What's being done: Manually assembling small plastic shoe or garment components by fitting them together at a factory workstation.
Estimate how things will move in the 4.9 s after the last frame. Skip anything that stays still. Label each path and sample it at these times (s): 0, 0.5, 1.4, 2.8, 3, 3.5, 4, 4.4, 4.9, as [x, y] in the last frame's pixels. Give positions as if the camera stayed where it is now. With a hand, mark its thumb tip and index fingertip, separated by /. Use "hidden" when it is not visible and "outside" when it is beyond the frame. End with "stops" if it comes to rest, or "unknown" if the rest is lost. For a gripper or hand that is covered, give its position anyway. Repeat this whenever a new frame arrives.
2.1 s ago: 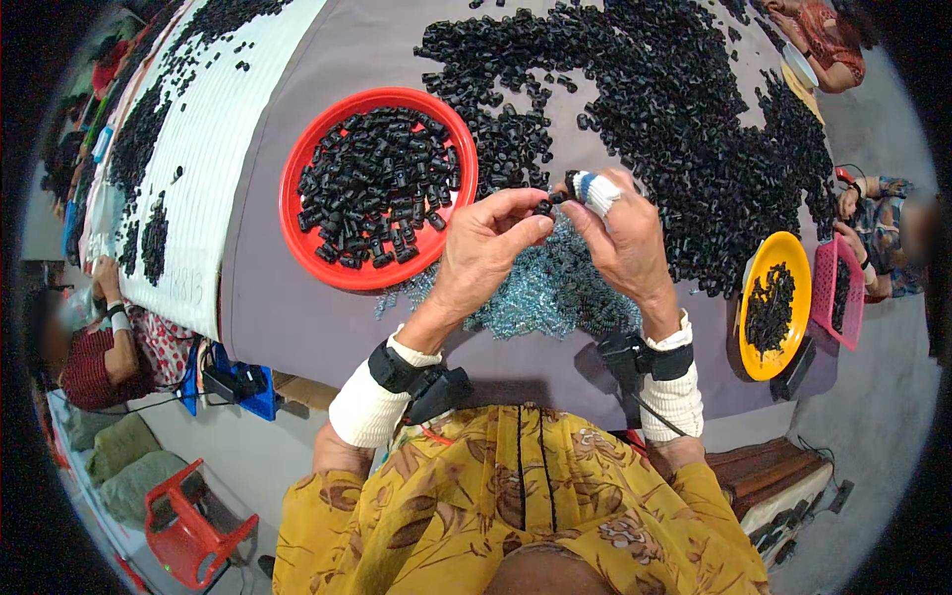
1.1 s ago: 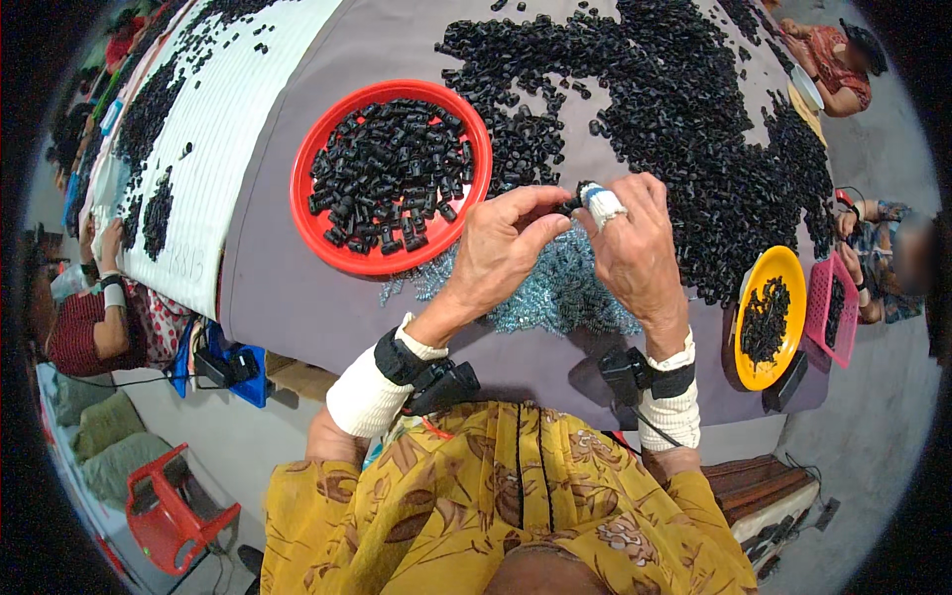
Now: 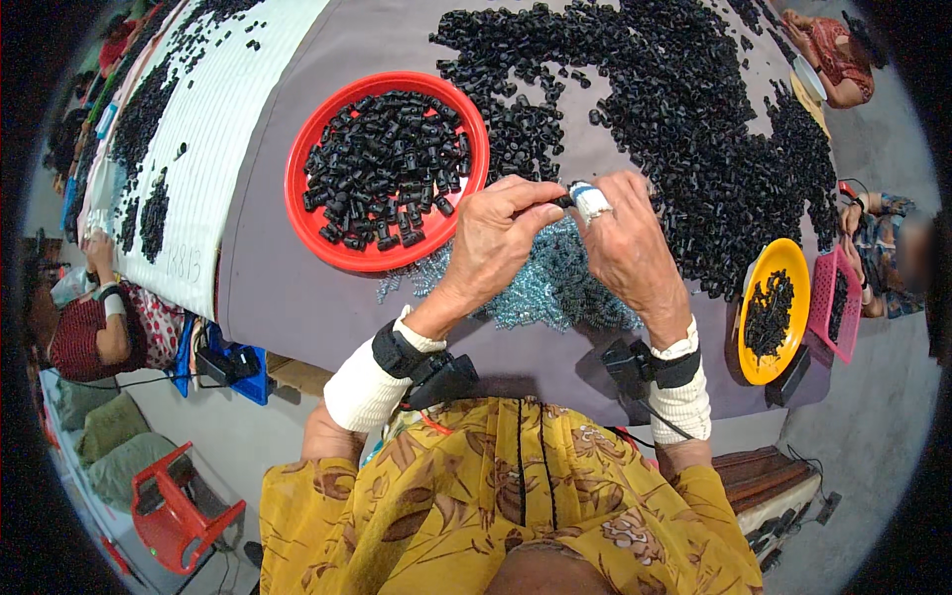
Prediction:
black plastic barrel: [561, 201] [557, 212] [574, 209] [581, 216] [581, 217] [557, 199] hidden hidden hidden
black plastic plunger: [570, 199] [573, 200] [579, 201] [586, 211] [584, 212] hidden hidden hidden hidden
left hand: [554, 213]/[558, 191] [550, 220]/[554, 202] [561, 205]/[577, 214] [563, 199]/[577, 214] [565, 204]/[577, 219] [547, 206]/[561, 214] [477, 174]/[500, 180] [509, 188]/[523, 185] [553, 223]/[557, 215]
right hand: [584, 220]/[589, 214] [584, 232]/[589, 229] [560, 228]/[590, 213] [570, 232]/[595, 223] [566, 232]/[592, 223] [549, 239]/[579, 213] [666, 219]/[679, 209] [659, 222]/[663, 218] [630, 222]/[635, 211]

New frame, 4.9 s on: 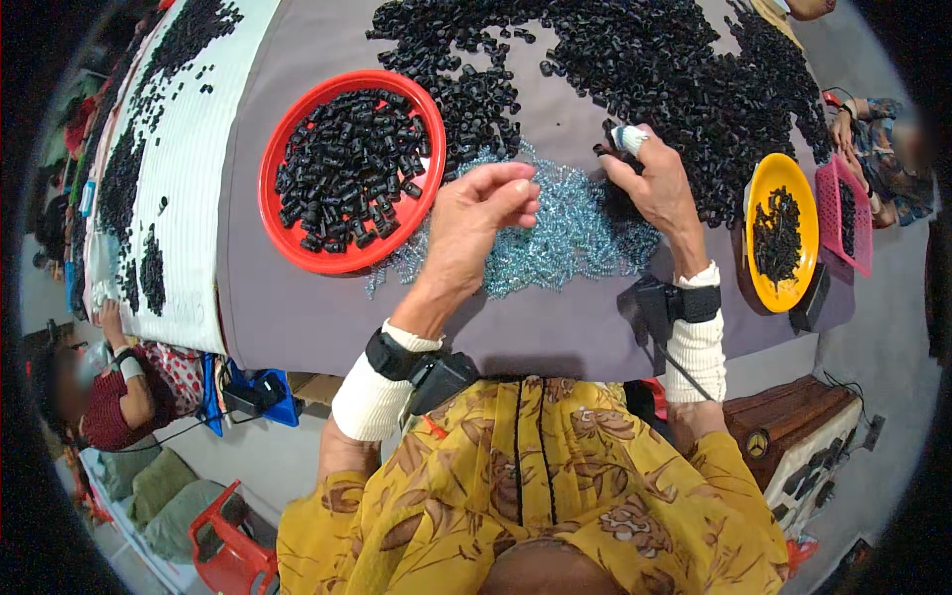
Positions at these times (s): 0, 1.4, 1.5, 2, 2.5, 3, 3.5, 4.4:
black plastic barrel: [602, 150] [502, 164] [509, 165] [525, 155] [525, 154] [508, 158] [515, 174] [523, 173]
small metal spring: hidden hidden [552, 155] [555, 165] [535, 158] [524, 153] [524, 170] [529, 169]
left hand: [520, 180]/[526, 172] [493, 171]/[495, 157] [501, 171]/[504, 160] [519, 160]/[524, 153] [520, 160]/[521, 149] [517, 171]/[511, 148] [520, 186]/[519, 161] [525, 188]/[526, 165]
right hand: [605, 164]/[608, 152] [557, 161]/[571, 156] [558, 161]/[567, 156] [562, 166]/[550, 141] [544, 151]/[536, 125] [536, 151]/[528, 123] [531, 166]/[520, 134] [537, 162]/[524, 131]

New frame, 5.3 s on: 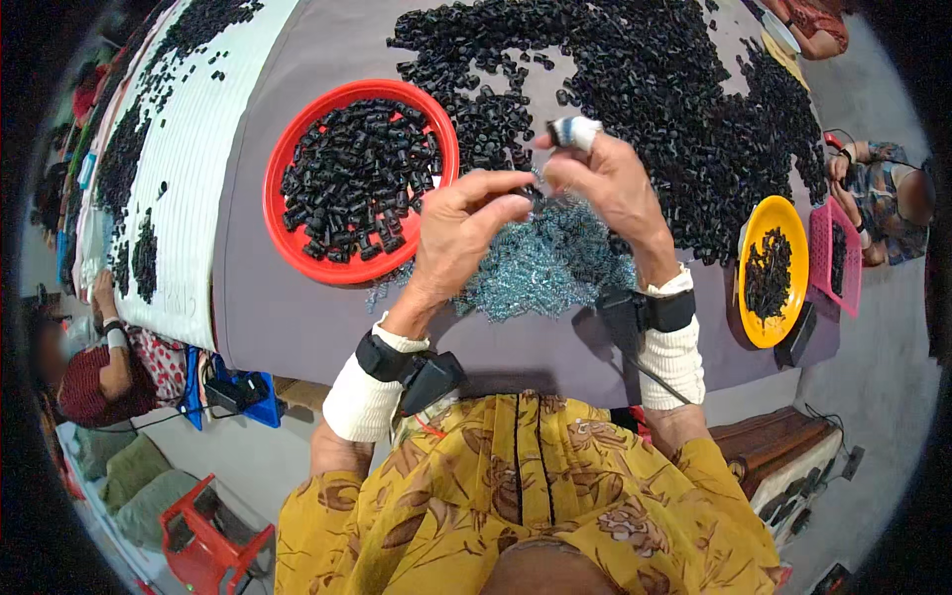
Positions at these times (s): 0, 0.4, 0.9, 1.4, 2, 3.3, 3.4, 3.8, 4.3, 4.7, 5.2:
black plastic barrel: [522, 193] [495, 174] [502, 179] [532, 191] [541, 173] [560, 176] [558, 177] [554, 175] [555, 178] [556, 182] [549, 187]
black plastic plunger: hidden hidden hidden [548, 193] [562, 178] [571, 173] [571, 173] [565, 171] [565, 175] [565, 180] [555, 171]
left hand: [518, 201]/[526, 179] [495, 184]/[498, 165] [503, 188]/[507, 173] [535, 199]/[540, 187] [542, 182]/[548, 165] [550, 190]/[555, 167] [550, 190]/[557, 166] [548, 189]/[555, 165] [546, 191]/[555, 167] [549, 195]/[555, 170] [539, 201]/[543, 180]
right hand: [547, 171]/[541, 154] [555, 196]/[566, 193] [541, 199]/[552, 190] [550, 206]/[558, 198] [565, 199]/[574, 186] [579, 189]/[588, 169] [577, 190]/[586, 170] [573, 188]/[583, 171] [575, 191]/[577, 173] [579, 196]/[580, 186] [578, 204]/[580, 200]

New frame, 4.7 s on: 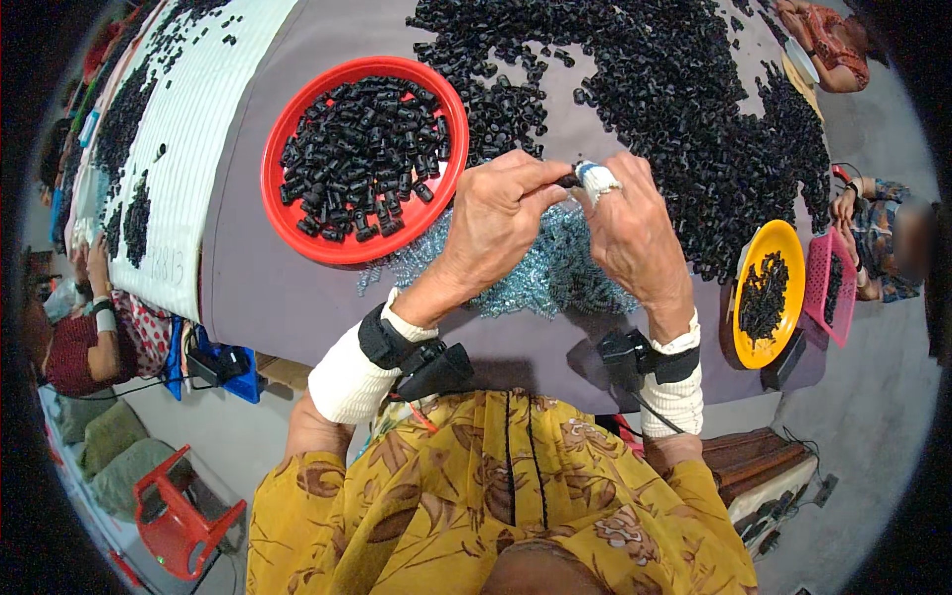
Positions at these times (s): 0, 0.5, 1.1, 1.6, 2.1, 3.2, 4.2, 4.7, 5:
black plastic barrel: [565, 181] [557, 185] [548, 165] [559, 177] [560, 187] [541, 186] hidden hidden hidden
black plastic plunger: [574, 180] [565, 170] [554, 158] [564, 170] hidden [545, 179] hidden hidden hidden
left hand: [557, 194]/[565, 169] [546, 199]/[552, 178] [545, 172]/[552, 166] [545, 173]/[562, 180] [549, 183]/[563, 187] [524, 169]/[542, 187] [390, 140]/[409, 140] [352, 125]/[369, 122] [347, 138]/[363, 134]
right hand: [587, 198]/[590, 188] [584, 206]/[587, 202] [563, 189]/[579, 167] [542, 202]/[569, 179] [536, 203]/[568, 186] [528, 201]/[559, 190] [547, 196]/[568, 169] [560, 213]/[579, 201] [565, 215]/[581, 203]

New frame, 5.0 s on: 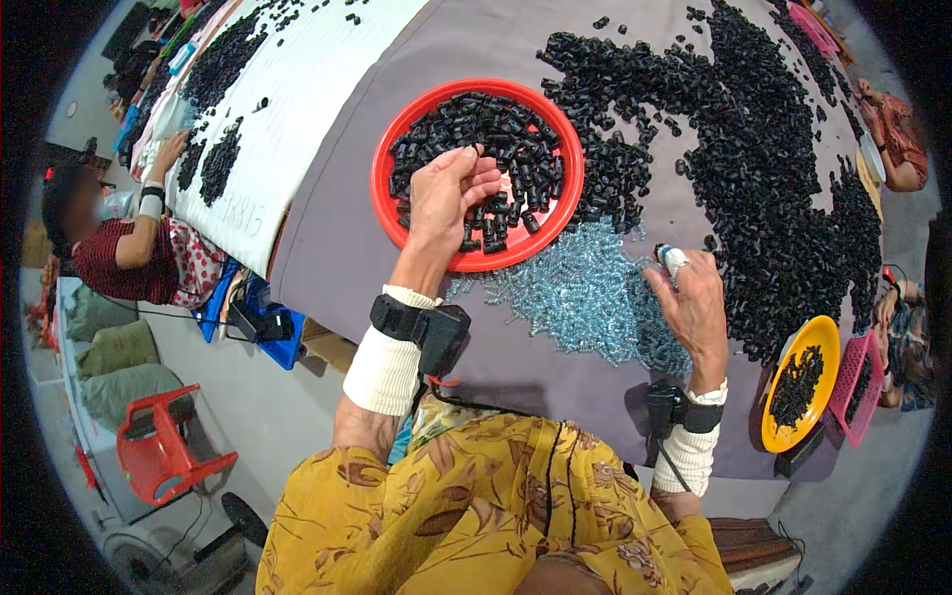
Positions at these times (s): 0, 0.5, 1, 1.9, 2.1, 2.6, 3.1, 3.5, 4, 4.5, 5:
black plastic barrel: hidden hidden hidden hidden hidden hidden [664, 250] [641, 248] [609, 238] [616, 239] [625, 251]
left hand: [468, 151]/[482, 152] [452, 151]/[468, 156] [467, 158]/[492, 170] unknown
right hand: [649, 274]/[665, 266] [648, 275]/[665, 274] [665, 273]/[680, 268] [720, 252]/[728, 251] [716, 244]/[722, 243] [709, 249]/[717, 243] [668, 259]/[676, 249] [668, 258]/[674, 244] [660, 248]/[667, 242] [649, 255]/[656, 248] [651, 265]/[661, 257]

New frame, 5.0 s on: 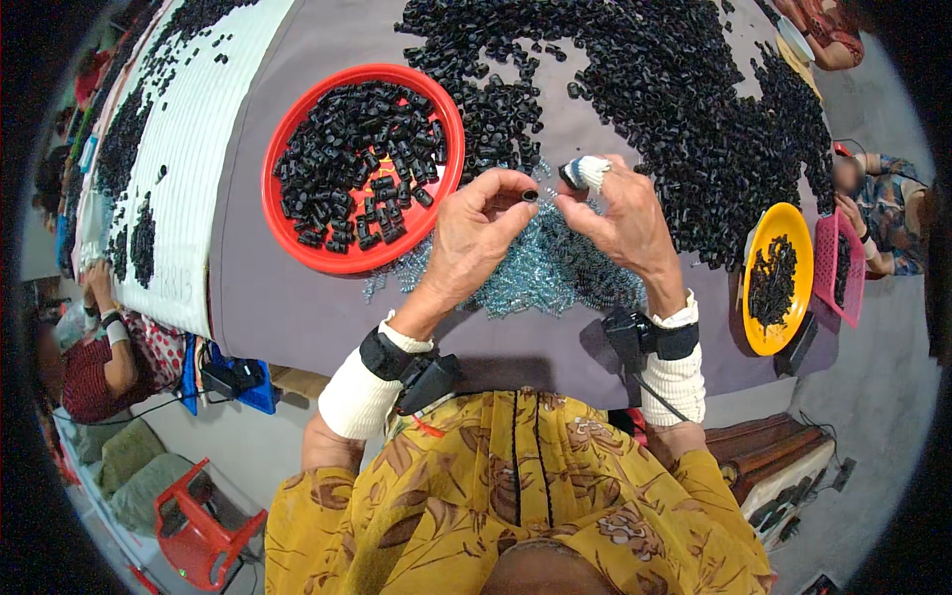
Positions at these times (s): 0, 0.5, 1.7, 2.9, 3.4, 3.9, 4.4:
right hand: [561, 201]/[571, 190] [556, 211]/[574, 205] [539, 205]/[555, 199] [593, 188]/[602, 175] [547, 220]/[550, 202] [544, 212]/[567, 209] [557, 204]/[571, 203]

